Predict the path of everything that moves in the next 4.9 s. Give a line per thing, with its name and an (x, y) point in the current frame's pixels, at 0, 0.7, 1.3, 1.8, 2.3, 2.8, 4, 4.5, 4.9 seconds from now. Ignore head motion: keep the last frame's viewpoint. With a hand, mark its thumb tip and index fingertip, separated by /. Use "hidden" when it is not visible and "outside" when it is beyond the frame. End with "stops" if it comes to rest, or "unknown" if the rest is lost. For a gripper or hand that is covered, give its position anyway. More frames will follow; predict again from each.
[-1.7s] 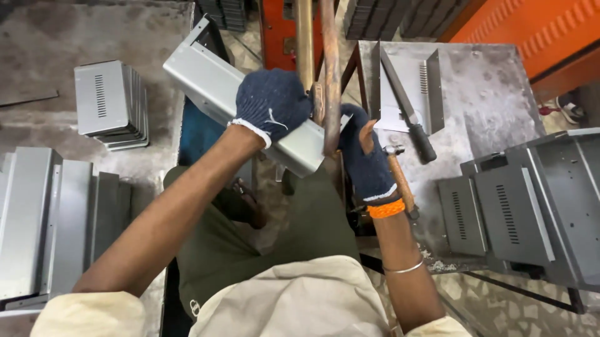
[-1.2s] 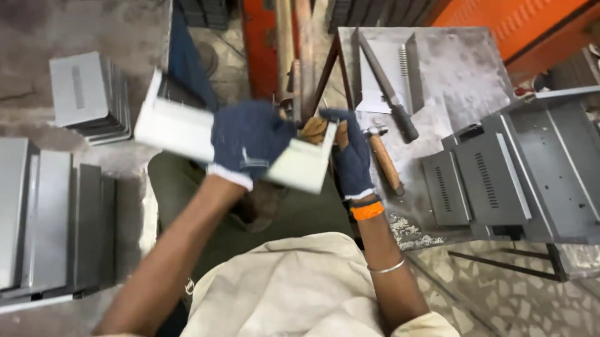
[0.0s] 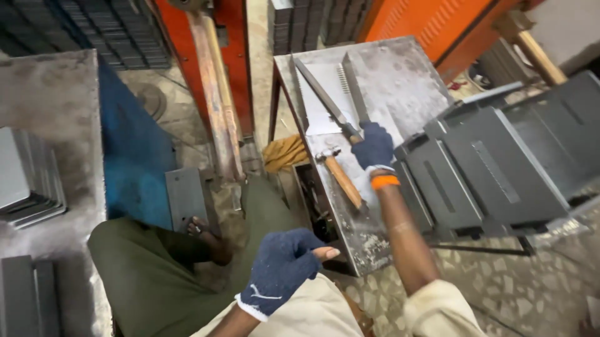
flat file with black handle: (332, 107) (302, 148) (238, 192) (241, 189) (253, 142) (312, 114) (306, 120) stops
grey sheet-metal chassis: outside outside outside outside outside outside outside (88, 172) (141, 173)
small grey vented metal plate: (11, 168) (11, 168) (11, 168) (11, 168) (11, 168) (11, 168) (11, 168) (11, 168) outside
left hand: (329, 254)/(321, 260) (189, 114)/(198, 110) (206, 104)/(219, 110) (208, 98)/(227, 95) (198, 72)/(207, 69) (200, 166)/(204, 176) outside outside outside
right hand: (359, 140)/(363, 125) (300, 212)/(295, 190) (243, 243)/(244, 257) (245, 234)/(248, 251) (260, 184)/(261, 187) (314, 152)/(318, 130) outside (142, 203)/(153, 177) (173, 204)/(186, 179)

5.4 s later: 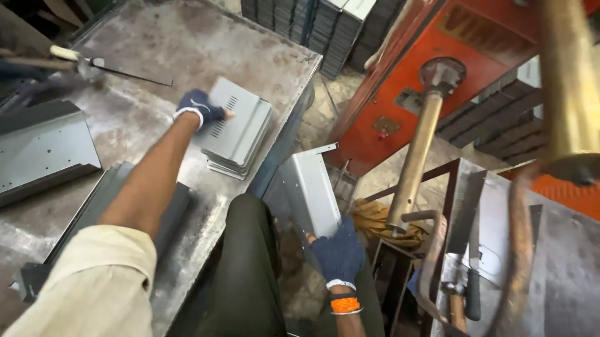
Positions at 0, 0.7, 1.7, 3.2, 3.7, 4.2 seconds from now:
grey sheet-metal chassis: (314, 201) outside (508, 336) (551, 319) (545, 310) outside
small grey vented metal plate: (225, 118) (260, 238) (379, 293) (426, 275) (424, 268) outside
left hand: (229, 115)/(207, 110) (251, 223)/(265, 215) (374, 280)/(375, 288) outside/(418, 244) outside/(406, 240) (407, 309)/(422, 279)
right hand: (313, 237)/(340, 221) outside outside outside/(481, 312) (485, 325)/(483, 311) outside

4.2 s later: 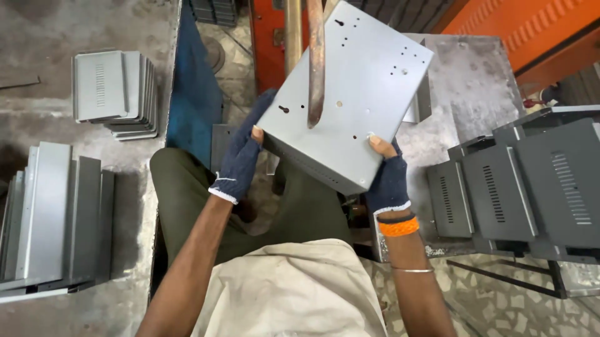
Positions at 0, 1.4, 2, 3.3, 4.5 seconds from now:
grey sheet-metal chassis: (347, 95) (362, 84) (353, 63) (301, 65) (367, 111)
small grey vented metal plate: (314, 168) (339, 158) (352, 143) (282, 140) (296, 127)
left hand: (263, 122)/(270, 97) (295, 113)/(305, 101) (325, 131)/(293, 92) (240, 125)/(226, 102) (302, 127)/(293, 89)
right hand: (374, 140)/(379, 126) (396, 117)/(397, 106) (400, 95)/(395, 88) (337, 99)/(338, 84) (335, 81)/(355, 93)

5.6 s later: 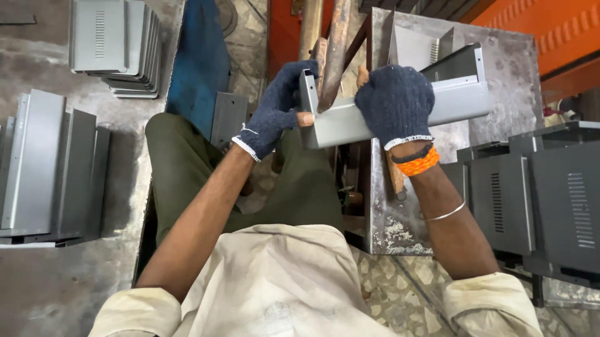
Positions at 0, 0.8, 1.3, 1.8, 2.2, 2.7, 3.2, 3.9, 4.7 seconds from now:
grey sheet-metal chassis: (396, 108) (395, 105) (391, 109) (382, 83) (396, 87) (313, 172) (250, 115) (251, 67) (252, 56)
small grey vented metal plate: (308, 108) (307, 115) (308, 117) (300, 94) (305, 103) (313, 162) (323, 157) (334, 129) (332, 122)
left hand: (321, 122)/(314, 67) (317, 126)/(310, 71) (315, 125)/(308, 70) (305, 76)/(315, 40) (260, 56)/(318, 54) (252, 138)/(255, 137) (300, 112)/(279, 120) (307, 65)/(292, 64) (309, 70)/(298, 69)
right hand: (365, 75)/(376, 95) (361, 76)/(374, 98) (359, 84)/(371, 99) (354, 62)/(362, 69) (360, 73)/(370, 85) (376, 171)/(369, 164) (350, 149)/(366, 112) (324, 133)/(346, 91) (327, 131)/(345, 90)

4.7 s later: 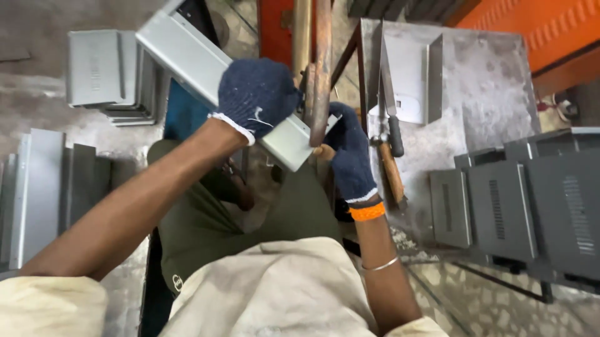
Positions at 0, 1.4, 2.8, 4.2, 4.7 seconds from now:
ball-peen hammer with wooden handle: (391, 172) (399, 180) (384, 232) (392, 196) (392, 196)
grey sheet-metal chassis: (234, 86) (234, 121) (258, 197) outside outside
small grey vented metal plate: (317, 140) (320, 154) (337, 181) hidden hidden
left hand: (290, 94)/(280, 93) (284, 113)/(270, 127) (291, 162)/(285, 180) (479, 295)/(467, 283) (385, 209)/(409, 205)
right hand: (312, 149)/(326, 109) (362, 136)/(370, 127) (369, 226)/(379, 212) outside (445, 191)/(447, 200)

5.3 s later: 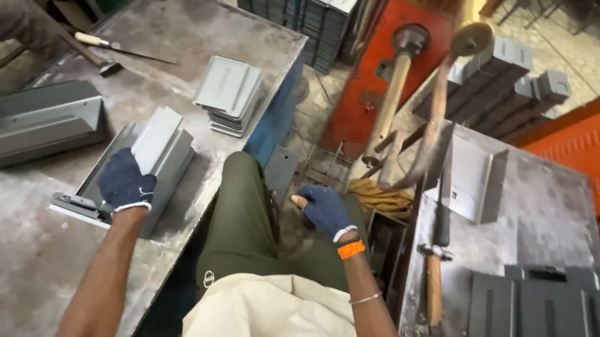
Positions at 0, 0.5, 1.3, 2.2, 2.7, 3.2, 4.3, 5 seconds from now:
grey sheet-metal chassis: (141, 159) (226, 74) (311, 144) (322, 101) (534, 165) (428, 170) (428, 171) (448, 148)
small grey vented metal plate: (222, 83) (232, 93) (245, 107) (245, 162) (290, 144) (322, 174) (348, 167) (367, 145)
left hand: (140, 173)/(126, 155) (205, 81)/(216, 69) (236, 119)/(243, 123) (253, 156)/(276, 155) (296, 144)/(299, 159) (321, 178)/(326, 185) (348, 156)/(349, 173) (376, 207)/(352, 133)
right hand: (295, 199)/(300, 199) (258, 132)/(267, 108) (309, 185)/(331, 177) (307, 158)/(355, 148) (499, 203)/(495, 202) (402, 198)/(403, 197) (398, 209)/(396, 199) (414, 179)/(418, 176)

